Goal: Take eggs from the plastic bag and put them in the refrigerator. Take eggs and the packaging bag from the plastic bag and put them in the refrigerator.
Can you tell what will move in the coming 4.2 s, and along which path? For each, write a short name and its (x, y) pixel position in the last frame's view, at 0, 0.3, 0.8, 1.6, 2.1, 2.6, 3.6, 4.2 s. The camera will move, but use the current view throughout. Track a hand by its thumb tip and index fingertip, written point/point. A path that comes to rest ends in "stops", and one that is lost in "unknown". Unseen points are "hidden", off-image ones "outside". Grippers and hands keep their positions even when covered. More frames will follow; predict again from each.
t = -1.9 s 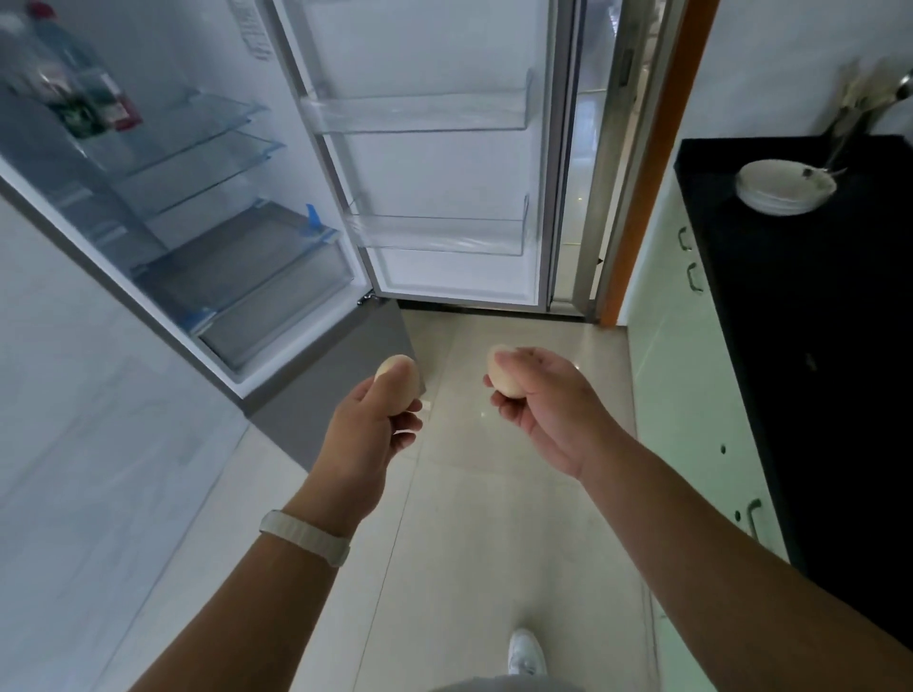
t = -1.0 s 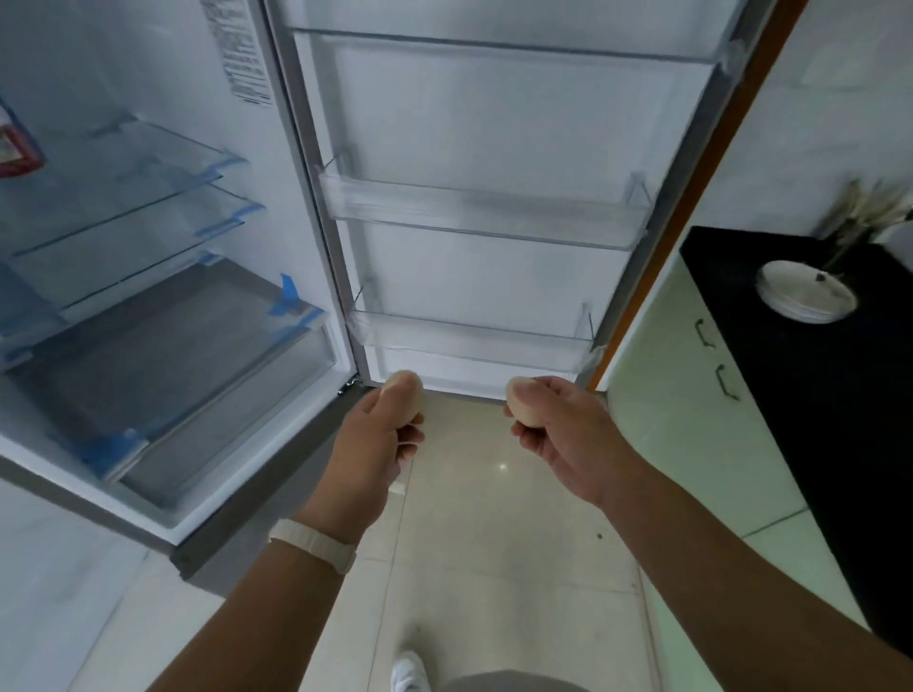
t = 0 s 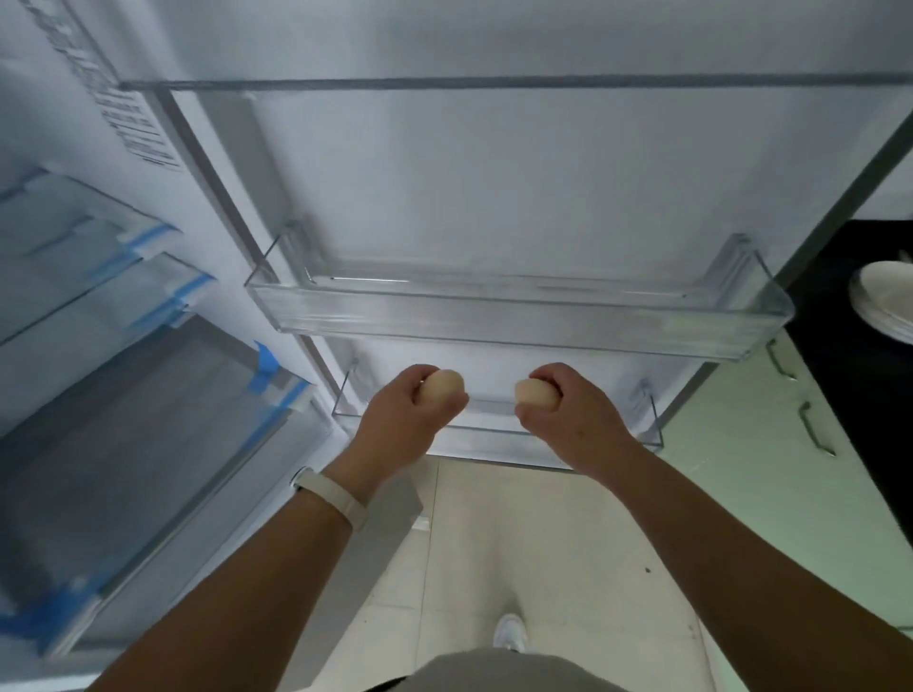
light brown egg: (442, 388) (463, 382) (477, 402) (473, 408) (470, 393) (470, 393) (470, 393) hidden
light brown egg: (535, 395) (530, 392) (519, 410) (519, 411) (529, 395) (529, 395) (529, 395) hidden
left hand: (463, 389)/(447, 378) (484, 391)/(464, 369) (488, 419)/(476, 409) (477, 423)/(478, 399) (481, 399)/(476, 364) (475, 435)/(486, 395) outside unknown
right hand: (519, 405)/(528, 380) (521, 408)/(524, 394) (518, 426)/(523, 413) (520, 421)/(517, 421) (529, 407)/(527, 382) (529, 460)/(552, 440) outside unknown

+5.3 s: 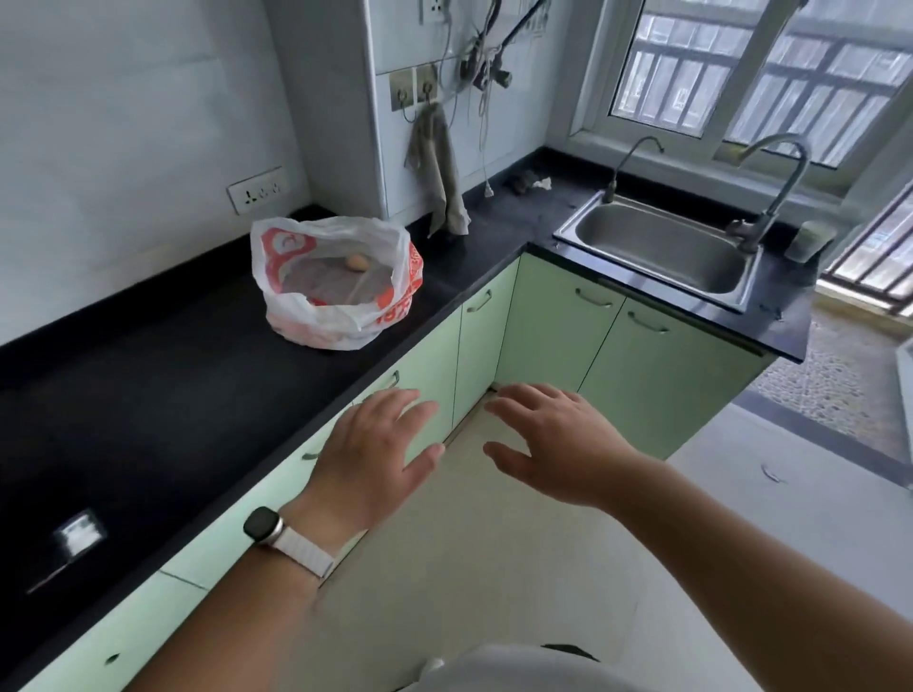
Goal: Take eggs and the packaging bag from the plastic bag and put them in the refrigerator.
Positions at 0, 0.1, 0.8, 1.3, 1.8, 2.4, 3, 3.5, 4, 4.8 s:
light brown egg: (357, 263) (357, 263) (357, 263) (357, 263) (357, 263) (357, 263) (355, 274) (365, 283) (372, 284) (376, 240)
red food packet: (320, 302) (320, 302) (320, 302) (320, 302) (320, 302) (320, 302) (336, 302) (357, 295) (364, 285) (354, 254)
left hand: (434, 443)/(425, 414) (426, 425)/(418, 398) (439, 300)/(425, 293) (412, 270)/(397, 261) (369, 273)/(357, 271) (334, 278)/(315, 272) (331, 308)/(320, 307) (348, 298)/(343, 303) (358, 292)/(358, 297) (354, 258)/(346, 261)
right hand: (485, 444)/(485, 402) (479, 416)/(479, 376) (471, 276)/(462, 265) (439, 248)/(427, 245) (400, 251)/(398, 256) (359, 256)/(350, 247) (356, 265)/(356, 269) (369, 276)/(359, 272) (373, 280)/(361, 273) (374, 240)/(367, 231)

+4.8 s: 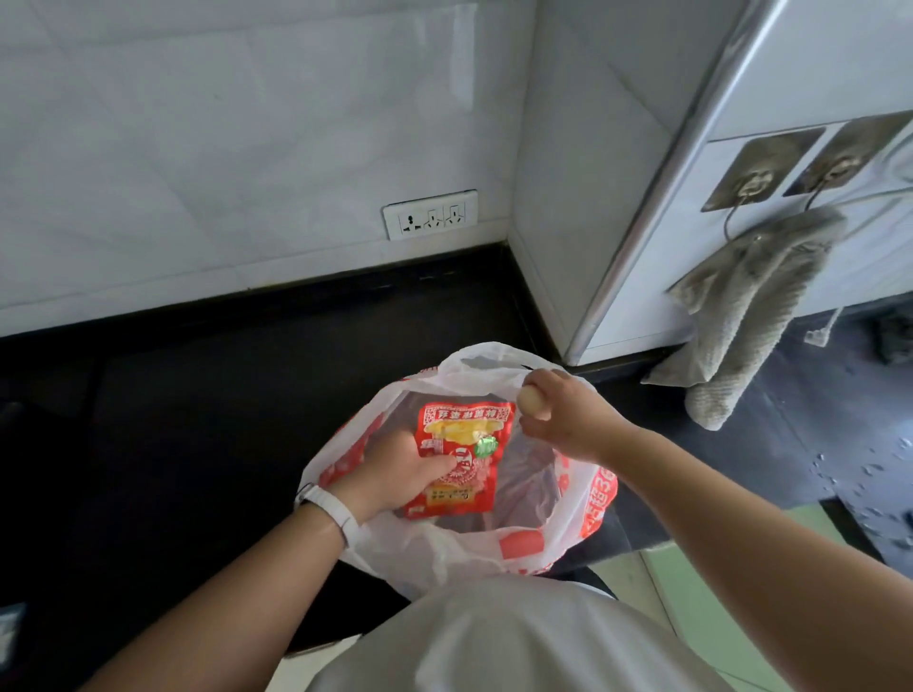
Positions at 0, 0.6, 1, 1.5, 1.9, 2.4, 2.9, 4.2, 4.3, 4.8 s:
light brown egg: (532, 401) (559, 387) (531, 388) (366, 517) outside hidden hidden hidden hidden hidden
red food packet: (459, 457) (474, 410) (459, 450) outside outside hidden hidden hidden hidden hidden
left hand: (461, 451)/(455, 433) (469, 393)/(466, 380) (448, 435)/(432, 419) (256, 675)/(240, 649) outside unknown
right hand: (520, 420)/(521, 390) (544, 395)/(545, 372) (517, 398)/(517, 385) (344, 532)/(342, 514) outside unknown

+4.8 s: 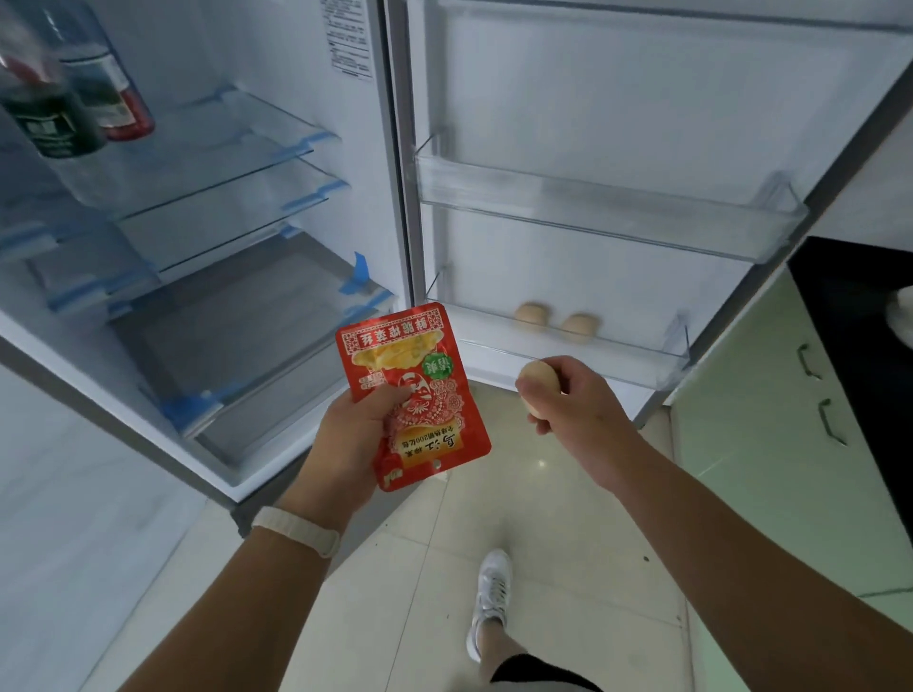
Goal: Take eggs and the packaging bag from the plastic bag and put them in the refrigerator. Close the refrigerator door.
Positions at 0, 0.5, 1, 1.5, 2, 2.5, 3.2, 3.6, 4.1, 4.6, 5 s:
light brown egg: (538, 382) (504, 288) (477, 311) (476, 327) (483, 324) (490, 304) stops
red food packet: (414, 395) (388, 272) (414, 140) (458, 106) (482, 106) (517, 131) (498, 131) stops
left hand: (412, 387)/(410, 378) (394, 265)/(388, 258) (421, 149)/(414, 136) (451, 99)/(454, 89) (473, 102)/(481, 85) (490, 124)/(502, 95) (472, 157)/(477, 138) (511, 237)/(533, 209) (732, 335)/(730, 308) outside outside
right hand: (524, 383)/(526, 379) (494, 279)/(503, 270) (480, 310)/(481, 297) (481, 311)/(481, 309) (485, 318)/(483, 311) (486, 283)/(491, 285) (505, 255)/(519, 246) (548, 291)/(567, 278) (767, 368)/(772, 346) outside outside

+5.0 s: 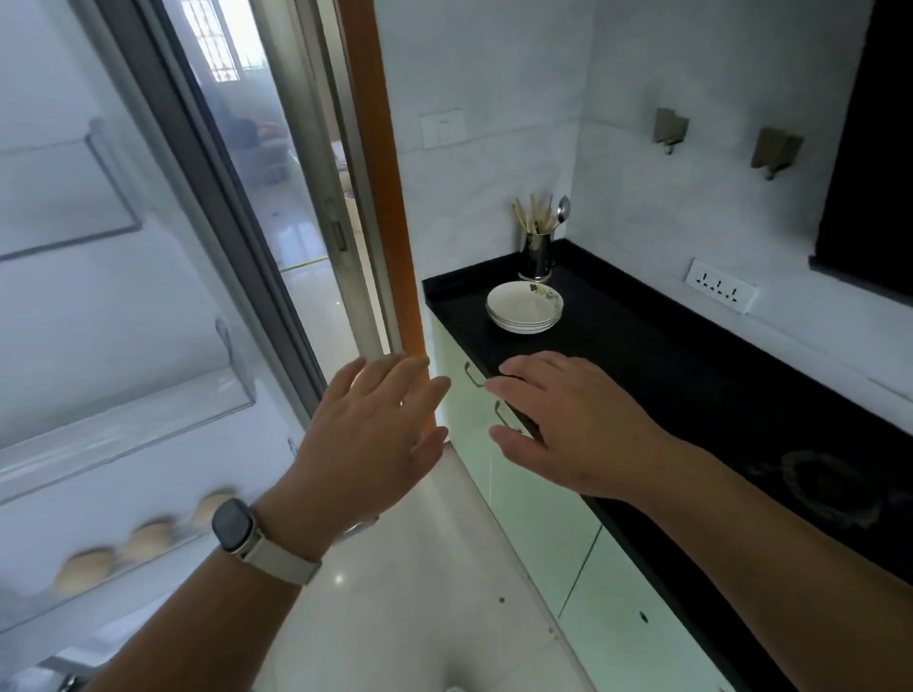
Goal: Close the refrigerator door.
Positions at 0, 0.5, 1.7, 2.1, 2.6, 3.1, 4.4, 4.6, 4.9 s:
refrigerator door: (107, 342) (107, 342) (13, 298) (35, 303) outside outside hidden hidden hidden
left hand: (436, 435)/(432, 389) (319, 273)/(307, 224) (209, 186)/(162, 109) (202, 254)/(136, 157) outside unknown
right hand: (492, 425)/(486, 384) (358, 288)/(354, 260) (214, 162)/(171, 114) (195, 205)/(160, 120) outside unknown

